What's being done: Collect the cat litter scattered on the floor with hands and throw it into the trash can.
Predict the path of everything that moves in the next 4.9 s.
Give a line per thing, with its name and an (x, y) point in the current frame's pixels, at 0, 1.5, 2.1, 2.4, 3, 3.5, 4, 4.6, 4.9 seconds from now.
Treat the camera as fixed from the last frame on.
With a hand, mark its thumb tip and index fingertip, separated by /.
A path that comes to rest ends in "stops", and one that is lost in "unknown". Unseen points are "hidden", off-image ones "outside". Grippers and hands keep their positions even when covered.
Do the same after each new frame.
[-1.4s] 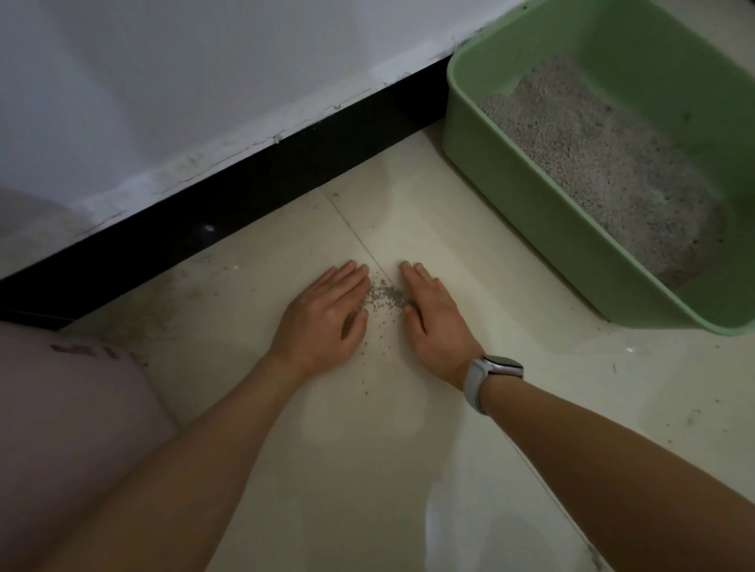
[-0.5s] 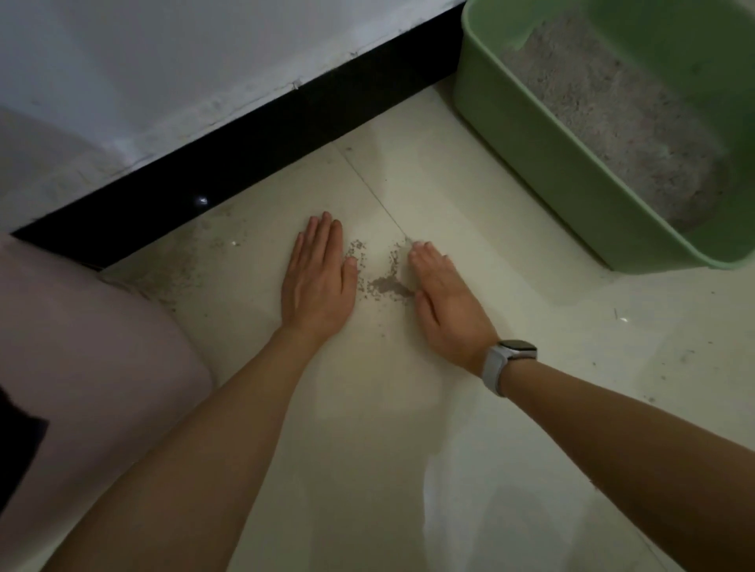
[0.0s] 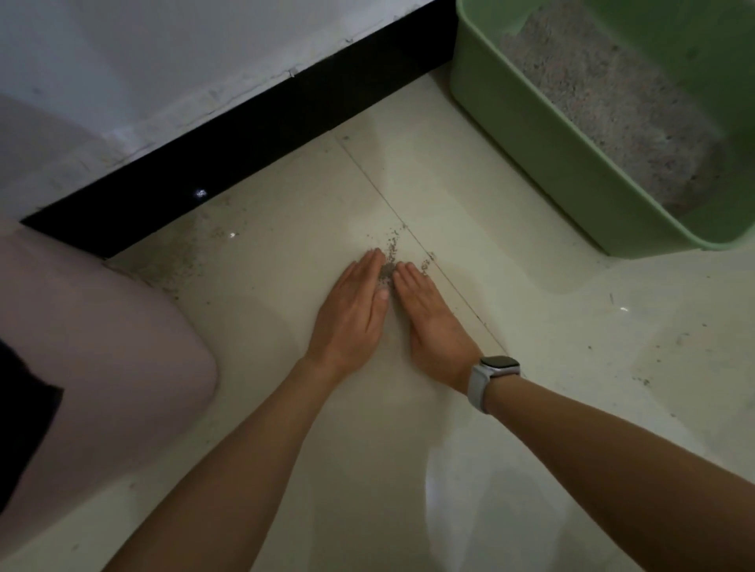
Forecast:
loose grey cat litter granules: (389, 269) (383, 303) (388, 305) (392, 302) (390, 292) (376, 281) (375, 283) (389, 336) (389, 336)
left hand: (388, 286)/(379, 257) (371, 294)/(349, 289) (411, 317)/(360, 282) (393, 307)/(359, 307) (360, 324)/(355, 319) (282, 344)/(275, 367) (286, 340)/(285, 375) (305, 245)/(283, 355) unknown
right hand: (421, 314)/(398, 274) (461, 327)/(463, 286) (462, 323)/(456, 295) (461, 324)/(457, 297) (460, 316)/(452, 297) (359, 294)/(389, 274) (393, 328)/(393, 313) (393, 172)/(446, 231) unknown

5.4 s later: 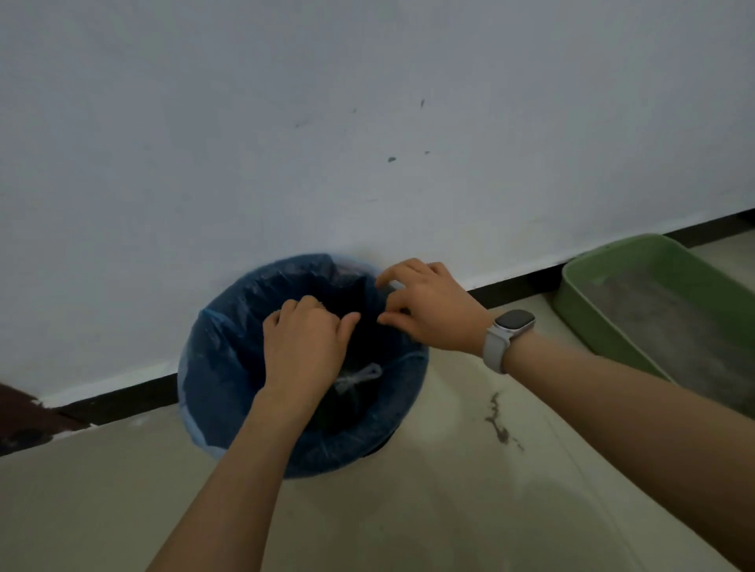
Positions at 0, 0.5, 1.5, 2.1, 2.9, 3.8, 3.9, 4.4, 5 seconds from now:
left hand: (354, 308)/(336, 330) (566, 368)/(544, 380) (450, 392)/(420, 371) (436, 387)/(401, 375) (456, 418)/(437, 397) (355, 507)/(319, 490) (325, 506)/(282, 503) (434, 485)/(402, 464) (413, 469)/(381, 459)
right hand: (377, 311)/(378, 309) (556, 354)/(542, 351) (497, 417)/(484, 403) (468, 353)/(469, 331) (472, 410)/(454, 393) (439, 465)/(423, 437) (435, 470)/(418, 440) (463, 457)/(450, 434) (472, 439)/(458, 413)

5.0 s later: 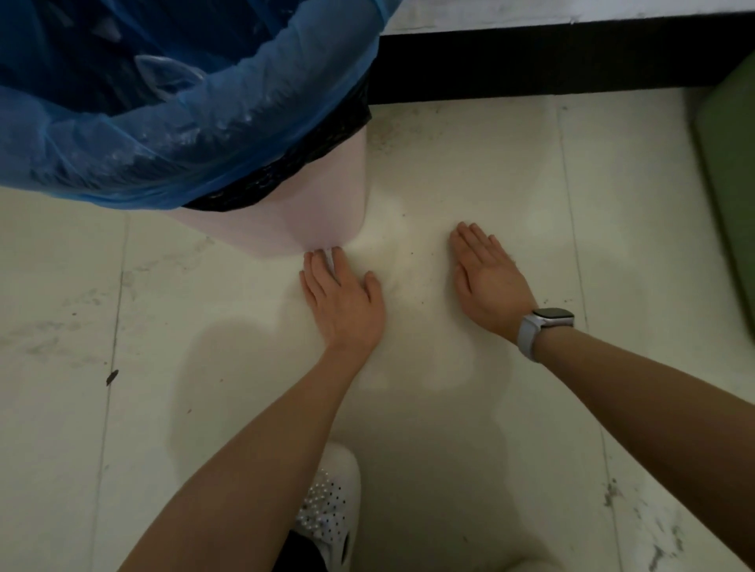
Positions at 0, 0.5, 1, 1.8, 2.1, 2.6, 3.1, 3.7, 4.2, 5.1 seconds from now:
loose grey cat litter granules: (502, 269) (502, 269) (502, 269) (502, 269) (502, 269) (469, 283) (493, 293) (483, 277) (474, 272) (467, 276)
left hand: (366, 276)/(335, 255) (376, 281)/(377, 265) (215, 352)/(182, 324) (393, 303)/(363, 260) (464, 319)/(450, 278) (414, 222)/(400, 185) (492, 292)/(487, 262) (445, 295)/(421, 257) (405, 295)/(389, 262) (403, 296)/(390, 267)
right hand: (457, 262)/(455, 228) (410, 255)/(384, 223) (329, 322)/(314, 294) (491, 272)/(492, 238) (531, 279)/(540, 247) (473, 276)/(466, 241) (551, 291)/(562, 259) (525, 300)/(526, 262) (488, 267)/(498, 249) (448, 277)/(495, 281)

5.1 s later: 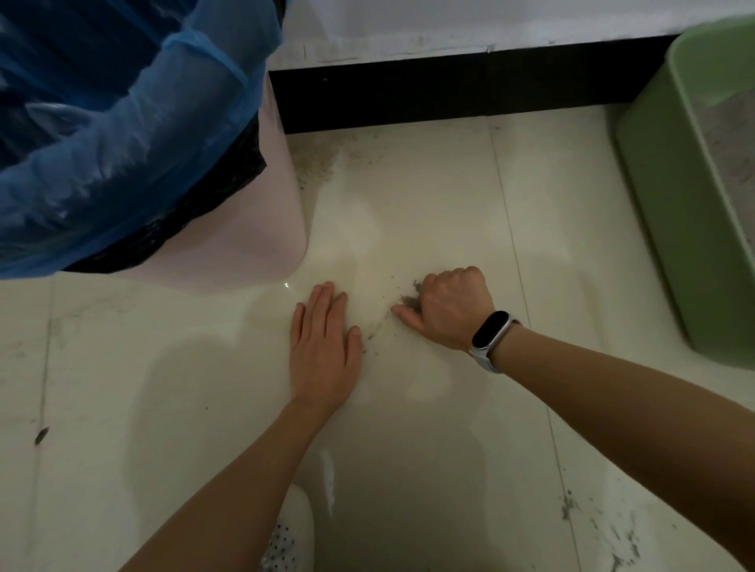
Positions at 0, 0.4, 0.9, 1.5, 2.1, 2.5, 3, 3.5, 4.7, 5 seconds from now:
loose grey cat litter granules: (410, 301) (407, 293) (417, 310) (427, 299) (433, 315) (433, 301) stops
left hand: (350, 325)/(338, 296) (344, 323)/(336, 301) (358, 353)/(313, 323) (431, 310)/(402, 263) (447, 326)/(410, 291) (433, 302)/(404, 307) (453, 250)/(448, 247) unknown
right hand: (393, 302)/(438, 304) (435, 347)/(431, 336) (452, 277)/(462, 295) (526, 271)/(535, 306) (513, 271)/(524, 302) (517, 266)/(528, 300) (592, 207)/(617, 251) unknown

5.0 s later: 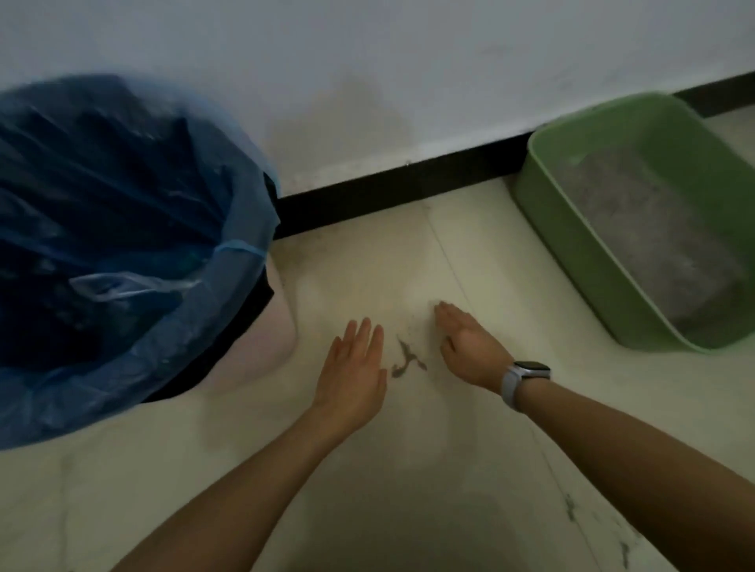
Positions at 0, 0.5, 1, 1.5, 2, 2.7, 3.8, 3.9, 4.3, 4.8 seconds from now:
loose grey cat litter granules: (408, 359) (397, 371) (412, 374) (414, 377) (402, 375) (393, 377) (406, 393) (411, 394) (399, 389) (409, 387)
left hand: (384, 359)/(379, 314) (381, 351)/(365, 325) (393, 387)/(396, 360) (416, 389)/(391, 352) (332, 396)/(312, 364) (331, 396)/(314, 365) (417, 392)/(410, 357) (409, 397)/(407, 371) (393, 382)/(370, 374) (404, 384)/(382, 392)
right hand: (444, 332)/(437, 296) (408, 390)/(403, 361) (428, 381)/(435, 352) (460, 408)/(467, 370) (401, 394)/(425, 371) (375, 374)/(406, 368) (471, 367)/(480, 394) stops

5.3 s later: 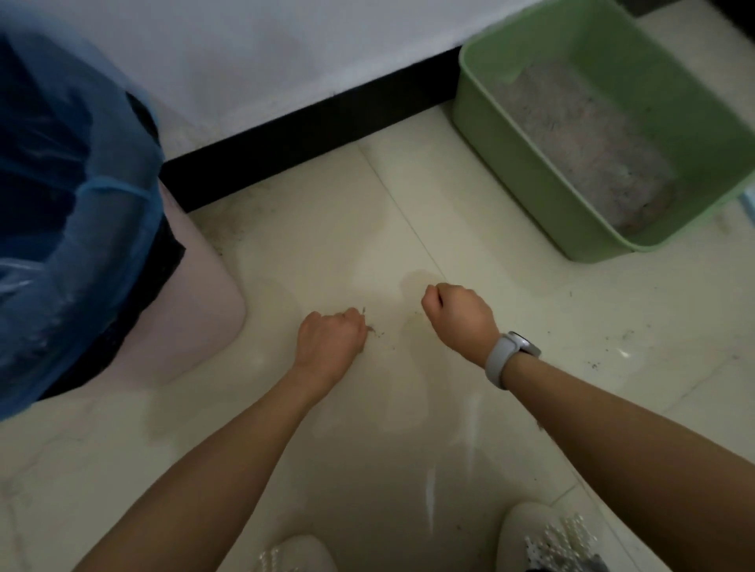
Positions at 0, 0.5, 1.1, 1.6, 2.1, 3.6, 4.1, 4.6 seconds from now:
loose grey cat litter granules: (370, 327) (353, 340) (353, 340) (353, 340) (353, 340) (353, 340) (340, 352) (346, 340)
left hand: (350, 339)/(344, 342) outside/(166, 39) outside outside (357, 317)/(340, 271) (328, 355)/(328, 333) (302, 363)/(295, 342) (310, 361)/(303, 347)
right hand: (430, 284)/(444, 311) outside outside (136, 36)/outside (432, 284)/(430, 252) (389, 341)/(404, 350) (347, 382)/(373, 369) (359, 335)/(363, 341)

